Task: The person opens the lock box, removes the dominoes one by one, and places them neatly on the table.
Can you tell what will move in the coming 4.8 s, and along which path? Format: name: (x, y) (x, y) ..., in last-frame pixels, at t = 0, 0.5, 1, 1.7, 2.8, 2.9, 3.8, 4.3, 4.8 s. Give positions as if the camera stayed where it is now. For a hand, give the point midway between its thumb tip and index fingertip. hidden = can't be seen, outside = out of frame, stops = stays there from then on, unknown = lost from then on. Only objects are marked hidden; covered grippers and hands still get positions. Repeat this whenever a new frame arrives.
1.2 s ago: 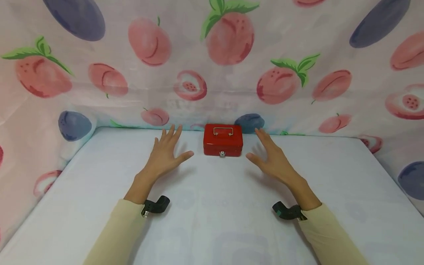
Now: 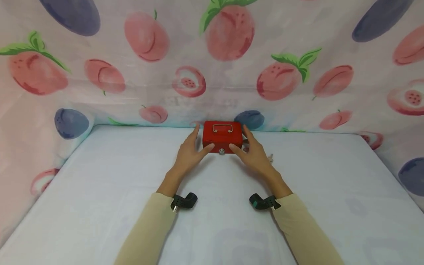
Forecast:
red metal lock box: (223, 138) (223, 137) (223, 137) (224, 139) (223, 148) (223, 149) (226, 161) (226, 168) (225, 172)
left hand: (206, 135) (209, 137) (209, 137) (209, 139) (208, 148) (208, 149) (209, 161) (209, 168) (208, 173)
right hand: (239, 135) (238, 138) (238, 138) (240, 139) (239, 149) (240, 149) (243, 163) (243, 169) (243, 172)

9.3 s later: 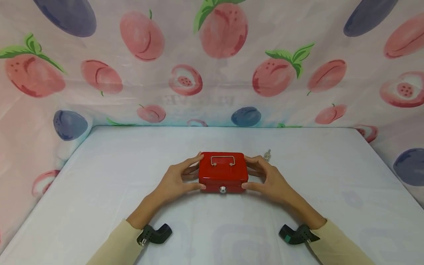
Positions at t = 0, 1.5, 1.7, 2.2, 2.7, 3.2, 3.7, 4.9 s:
right hand: (243, 173) (243, 167) stops

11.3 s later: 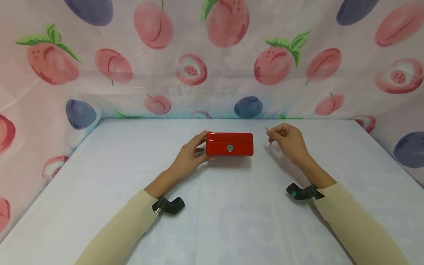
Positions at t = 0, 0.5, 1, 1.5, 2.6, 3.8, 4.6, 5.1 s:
small silver keys on a ring: (270, 138) (268, 135) (268, 133) (263, 134) (253, 142) (243, 156) (241, 157) (236, 156)
right hand: (269, 132) (266, 127) (265, 124) (260, 127) (250, 133) (238, 147) (236, 147) (231, 146)

